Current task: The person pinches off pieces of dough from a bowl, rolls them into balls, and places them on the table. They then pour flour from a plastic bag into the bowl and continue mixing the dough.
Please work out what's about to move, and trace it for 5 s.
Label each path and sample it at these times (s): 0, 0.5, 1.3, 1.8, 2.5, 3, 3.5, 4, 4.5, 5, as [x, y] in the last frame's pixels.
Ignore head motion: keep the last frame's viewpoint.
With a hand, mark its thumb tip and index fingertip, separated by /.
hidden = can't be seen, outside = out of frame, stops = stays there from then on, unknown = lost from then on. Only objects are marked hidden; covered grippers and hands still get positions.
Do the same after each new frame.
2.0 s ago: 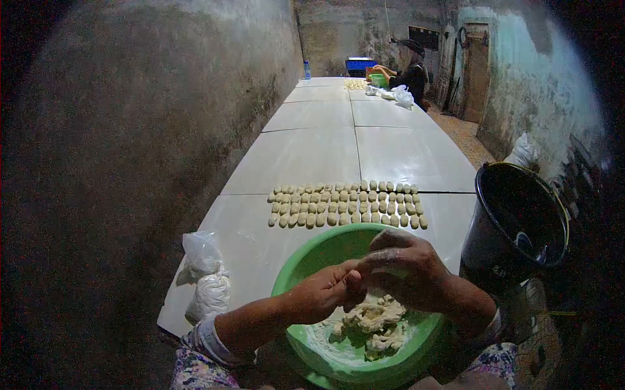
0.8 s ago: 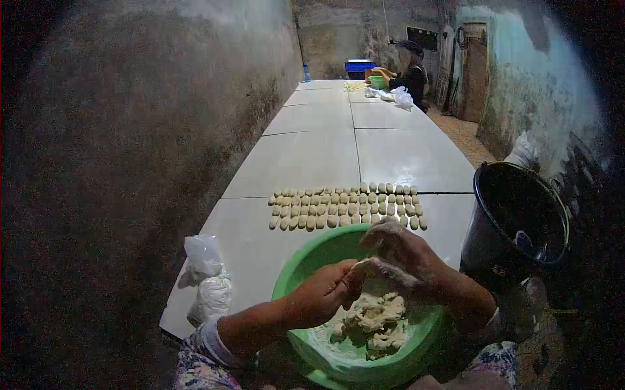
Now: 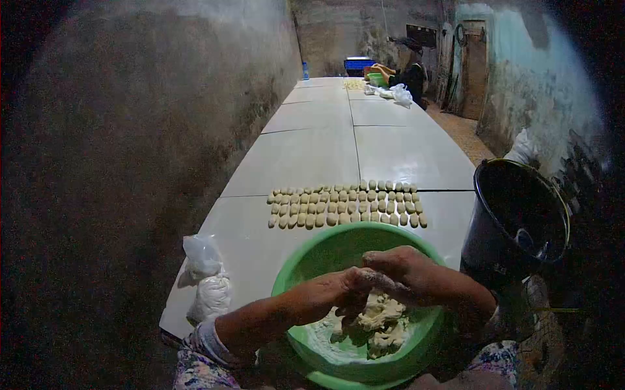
small oval dough piece: hidden hidden [360, 269] [361, 265] [363, 260] [355, 264] [361, 262] [292, 206] [267, 203] [269, 209]
left hand: [359, 261]/[374, 297] [351, 263]/[363, 294] [355, 265]/[364, 282] [366, 278]/[377, 277] [357, 266]/[355, 282] [344, 269]/[358, 287] [354, 263]/[363, 275] [286, 202]/[282, 201] [266, 188]/[266, 192] [268, 201]/[264, 203]
right hand: [364, 274]/[364, 270] [366, 274]/[365, 272] [366, 263]/[366, 274] [363, 265]/[367, 271] [368, 249]/[368, 257] [362, 264]/[363, 263] [372, 245]/[366, 257] [359, 272]/[361, 254] [358, 304]/[362, 284] [365, 301]/[366, 287]

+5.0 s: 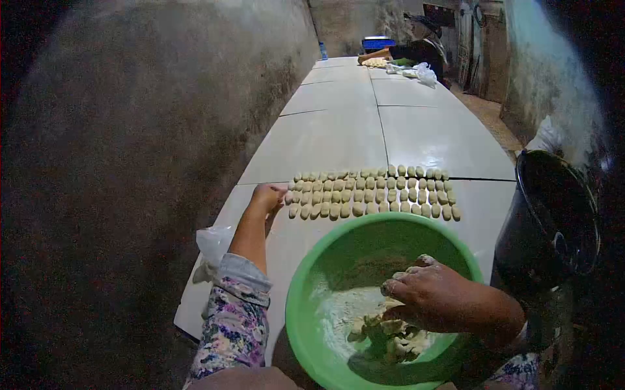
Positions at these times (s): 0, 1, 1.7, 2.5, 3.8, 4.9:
large ragged dough lump: [387, 327] [387, 327] [395, 332] [393, 322] [394, 288] [386, 306]
left hand: [288, 189]/[283, 190] [381, 321]/[391, 308] [364, 311]/[368, 303] [396, 331]/[403, 306] [388, 283]/[396, 260] [390, 293]/[399, 292]
right hand: [395, 313]/[397, 296] [419, 294]/[416, 284] [413, 323]/[401, 315] [391, 306]/[385, 291] [398, 292]/[405, 276] [402, 298]/[390, 293]

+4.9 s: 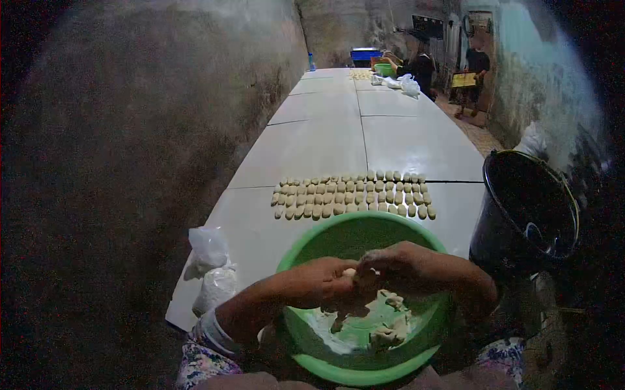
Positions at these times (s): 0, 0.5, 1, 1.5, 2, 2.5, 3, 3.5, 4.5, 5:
large ragged dough lump: [357, 278] [360, 301] [359, 318] [336, 336] stops
small dough scrap: hidden hidden hidden hidden hidden hidden hidden [345, 244] [333, 254] [353, 275]
left hand: [362, 270]/[372, 274] [366, 303]/[368, 299] [352, 325]/[355, 306] [358, 256]/[365, 240] [357, 251]/[366, 239] [360, 262]/[370, 266] [366, 271]/[370, 274] [342, 236]/[349, 246] [356, 258]/[345, 253] [367, 286]/[364, 281]
right hand: [375, 278]/[363, 273] [403, 299]/[387, 293] [397, 300]/[388, 284] [374, 266]/[375, 258] [374, 267]/[376, 260] [363, 276]/[352, 258] [364, 279]/[362, 261] [376, 265]/[363, 248] [375, 313]/[371, 303] [374, 344]/[370, 333]

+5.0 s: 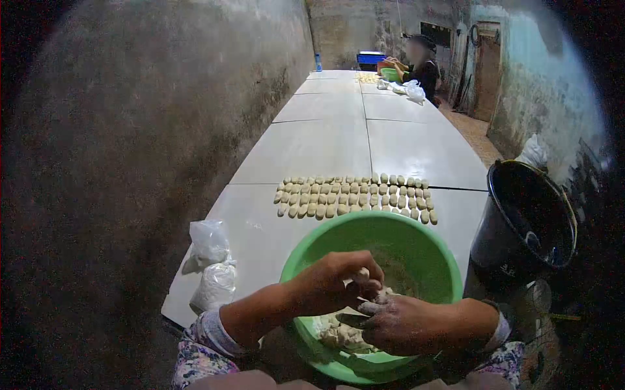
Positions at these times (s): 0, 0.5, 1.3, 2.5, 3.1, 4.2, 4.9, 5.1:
small dough scrap: [361, 275] [362, 267] [359, 264] [355, 260] [356, 261] [357, 260] [371, 305] [372, 283]
left hand: [376, 286]/[372, 281] [372, 293]/[366, 277] [367, 288]/[364, 269] [361, 298]/[362, 268] [361, 300]/[367, 268] [364, 293]/[366, 265] [368, 326]/[366, 305] [369, 308]/[369, 287]
right hand: [378, 344]/[374, 333] [379, 340]/[377, 330] [386, 344]/[388, 335] [388, 340]/[389, 332] [385, 340]/[385, 331] [390, 343]/[391, 336] [396, 373]/[393, 366] [386, 349]/[377, 341]

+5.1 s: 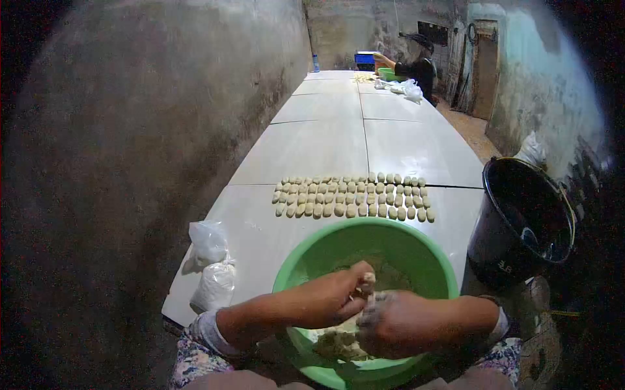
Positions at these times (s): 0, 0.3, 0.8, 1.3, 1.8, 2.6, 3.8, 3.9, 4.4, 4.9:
small dough scrap: [367, 281] [351, 288] hidden hidden hidden [357, 295] hidden hidden [345, 285] hidden
left hand: [364, 306]/[364, 285] [366, 297]/[368, 299] [367, 292]/[374, 291] [357, 297]/[361, 293] [347, 337]/[352, 329] [343, 311]/[350, 298] [340, 300]/[347, 290] [347, 299]/[353, 287] [345, 293]/[344, 288] [346, 293]/[344, 283]
right hand: [382, 347]/[373, 339] [362, 294]/[362, 278] [374, 296]/[374, 291] [363, 307]/[365, 290] [368, 340]/[351, 336] [368, 309]/[358, 302] [354, 294]/[351, 287] [359, 288]/[358, 279] [357, 284]/[352, 280] [364, 281]/[359, 276]

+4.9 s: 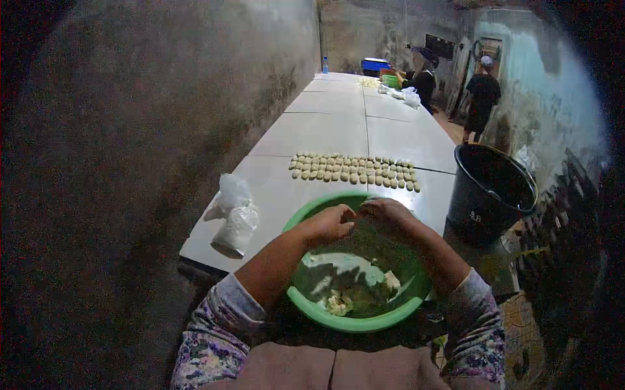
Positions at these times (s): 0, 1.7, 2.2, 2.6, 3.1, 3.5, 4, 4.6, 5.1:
left hand: [353, 221]/[351, 217] [320, 197]/[375, 194] [324, 193]/[360, 190] [355, 231]/[365, 203] [348, 208]/[364, 182] [314, 176]/[371, 162] [332, 201]/[338, 149] [309, 202]/[352, 165] [311, 229]/[314, 168]
right hand: [367, 211]/[363, 211] [345, 230]/[340, 186] [348, 239]/[344, 189] [329, 257]/[333, 200] [350, 216]/[340, 181] [342, 219]/[341, 161] unknown

